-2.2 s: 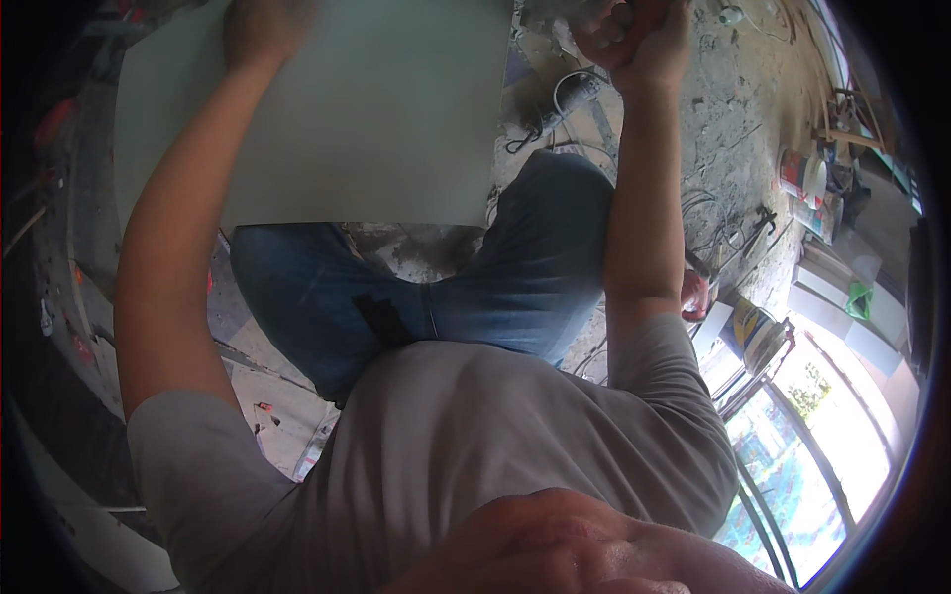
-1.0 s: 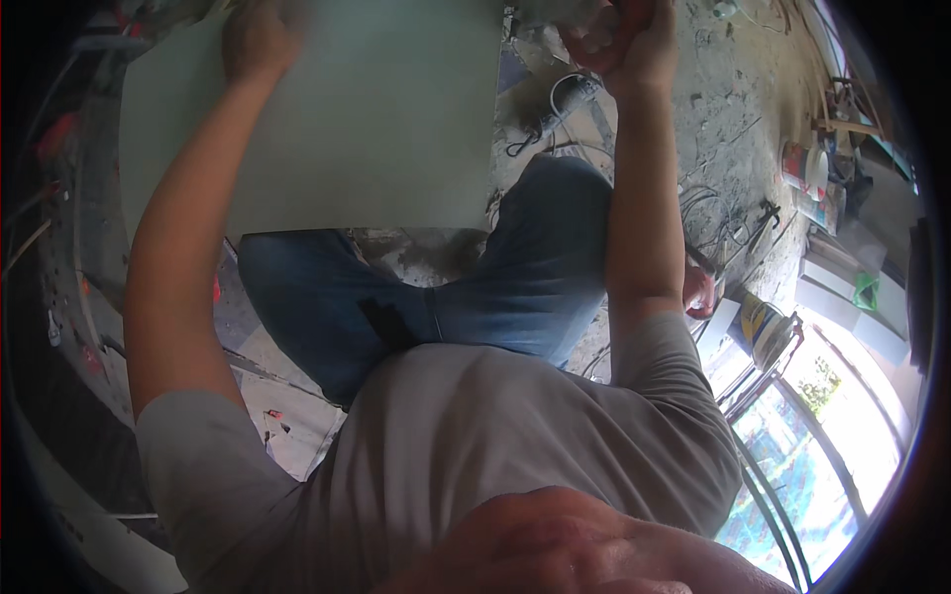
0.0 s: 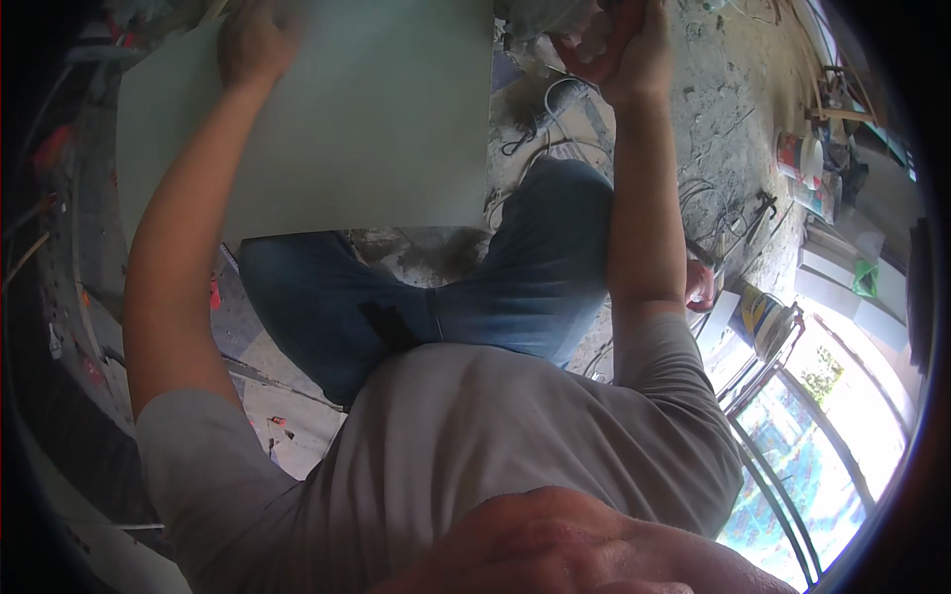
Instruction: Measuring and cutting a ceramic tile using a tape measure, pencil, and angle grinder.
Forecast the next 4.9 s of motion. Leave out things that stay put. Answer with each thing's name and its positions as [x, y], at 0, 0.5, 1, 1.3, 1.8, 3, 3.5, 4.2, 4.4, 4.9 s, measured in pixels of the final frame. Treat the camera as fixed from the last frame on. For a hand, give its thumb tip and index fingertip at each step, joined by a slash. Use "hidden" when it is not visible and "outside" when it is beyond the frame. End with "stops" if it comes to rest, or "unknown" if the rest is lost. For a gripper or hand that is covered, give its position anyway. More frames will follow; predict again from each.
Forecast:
red handheld circular tile saw: [568, 27] [568, 31] [568, 35] [561, 36] [570, 49] [561, 42] [564, 40] [565, 48] [560, 50] [569, 53]
left hand: [293, 8]/outside [294, 6]/outside [295, 4]/outside [294, 6]/outside [297, 1]/outside [277, 93]/[265, 56] unknown
right hand: [658, 0]/outside [667, 8]/outside [668, 11]/outside [668, 7]/outside [668, 23]/[598, 6] [606, 39]/[600, 42] [594, 31]/[594, 28] [600, 43]/[618, 52] [598, 41]/[610, 48] [610, 58]/[614, 56]

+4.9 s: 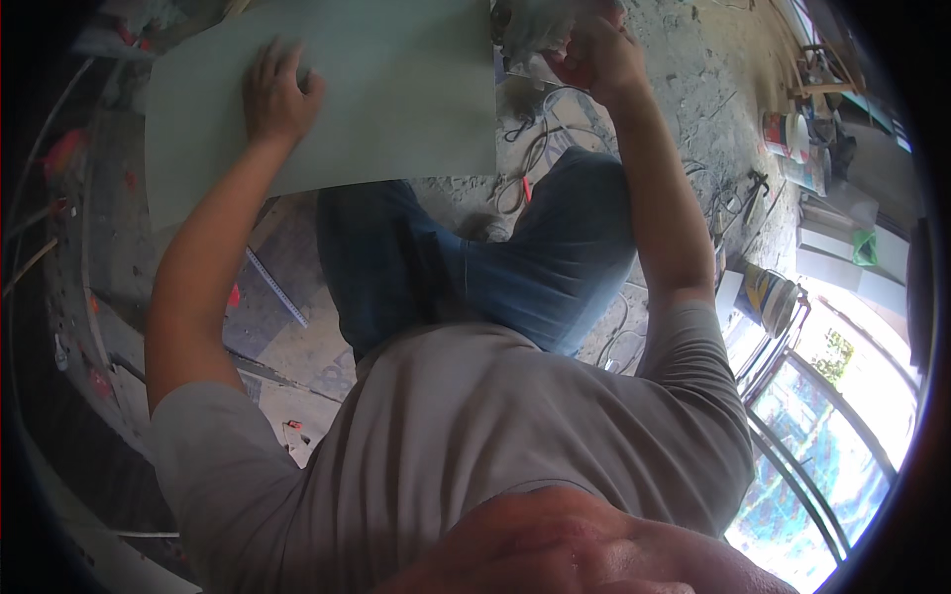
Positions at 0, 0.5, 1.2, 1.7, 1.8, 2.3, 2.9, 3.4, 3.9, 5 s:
red handheld circular tile saw: [550, 33] [550, 42] [537, 53] [534, 59] [536, 60] [538, 71] [541, 85] [541, 96] [540, 109] [536, 132]
right hand: [583, 33]/[585, 30] [582, 38]/[571, 10] [575, 46]/[567, 53] [568, 54]/[567, 61] [569, 55]/[568, 62] [570, 69]/[565, 71] [571, 85]/[566, 82] [572, 100]/[568, 99] [575, 113]/[571, 107] [571, 145]/[567, 141]

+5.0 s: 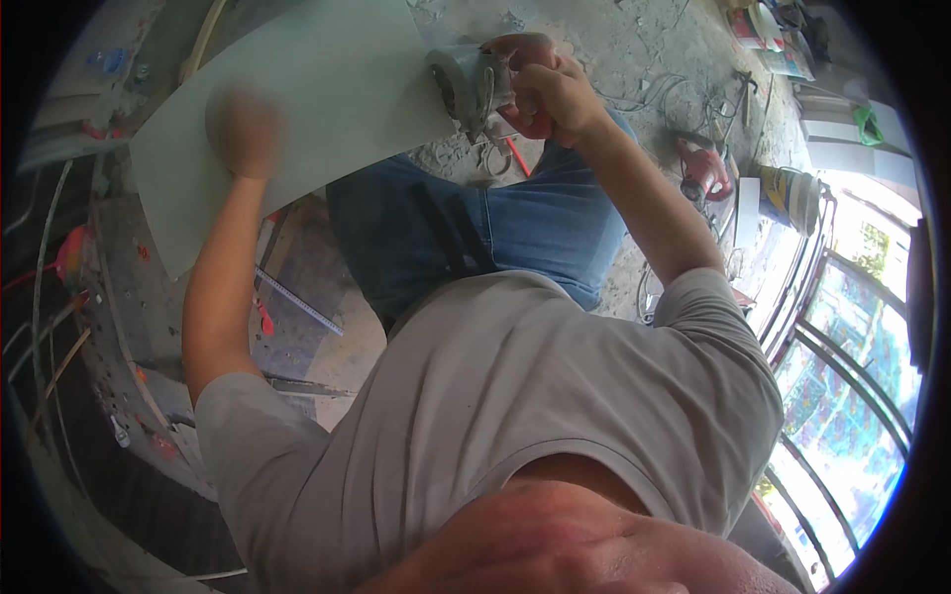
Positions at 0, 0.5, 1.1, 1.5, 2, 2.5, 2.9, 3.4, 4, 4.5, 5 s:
red handheld circular tile saw: [490, 83] [493, 91] [494, 100] [590, 24] [586, 81] [590, 100] stops
dark angle grinder with orange pad: hidden hidden hidden [492, 55] [492, 55] [492, 55] [509, 46] outside [578, 15] [569, 16] [511, 46]
right hand: [517, 80]/[513, 78] [520, 90]/[513, 83] [522, 95]/[514, 90] [612, 19]/[608, 24] [620, 74]/[598, 67] [624, 101]/[621, 98] [493, 50]/[516, 54] outside outside outside [506, 19]/[510, 23]

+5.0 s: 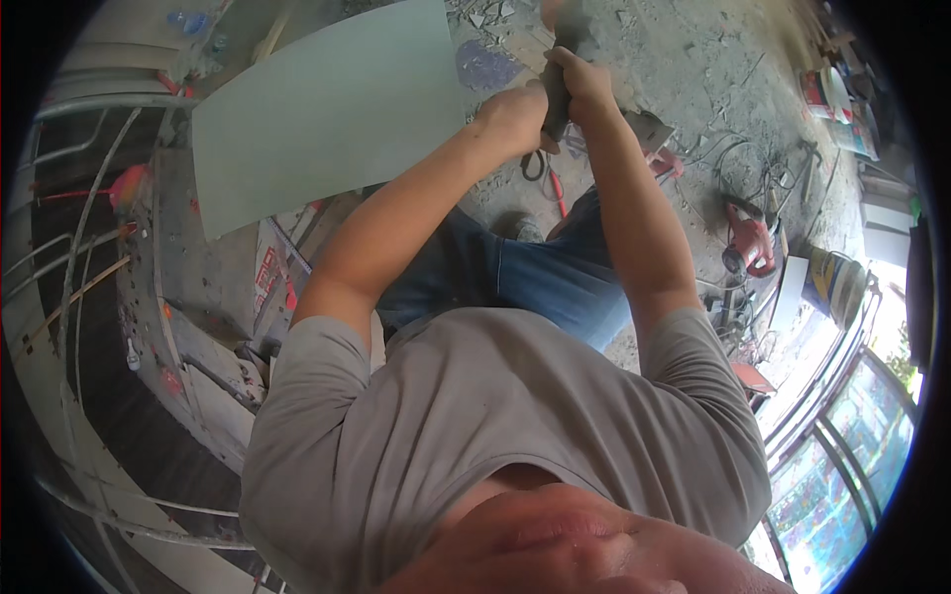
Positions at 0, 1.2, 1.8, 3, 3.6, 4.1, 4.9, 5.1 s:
dark angle grinder with orange pad: [559, 80] [535, 234] [520, 126] [526, 104] [525, 104] [506, 126] [538, 228] [525, 169]
left hand: [555, 147]/[532, 94] [350, 159]/[312, 87] stops
right hand: [544, 53]/[550, 58] [512, 202]/[517, 206] [488, 86]/[493, 95] [490, 55]/[489, 73] [488, 48]/[487, 68] [479, 73]/[484, 82] [510, 188]/[513, 198] [491, 128]/[502, 134]

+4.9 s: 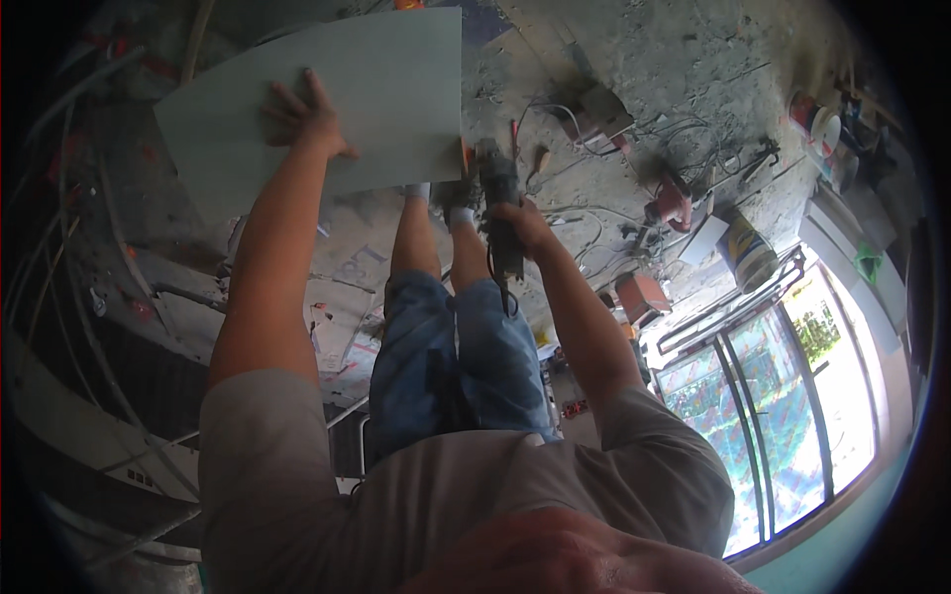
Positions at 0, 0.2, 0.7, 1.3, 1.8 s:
dark angle grinder with orange pad: [501, 202] [499, 150] [499, 171] [514, 89] [508, 124]
right hand: [491, 206]/[490, 200] [486, 158]/[490, 147] [489, 169]/[490, 163] [503, 81]/[494, 91] [497, 122]/[493, 124]

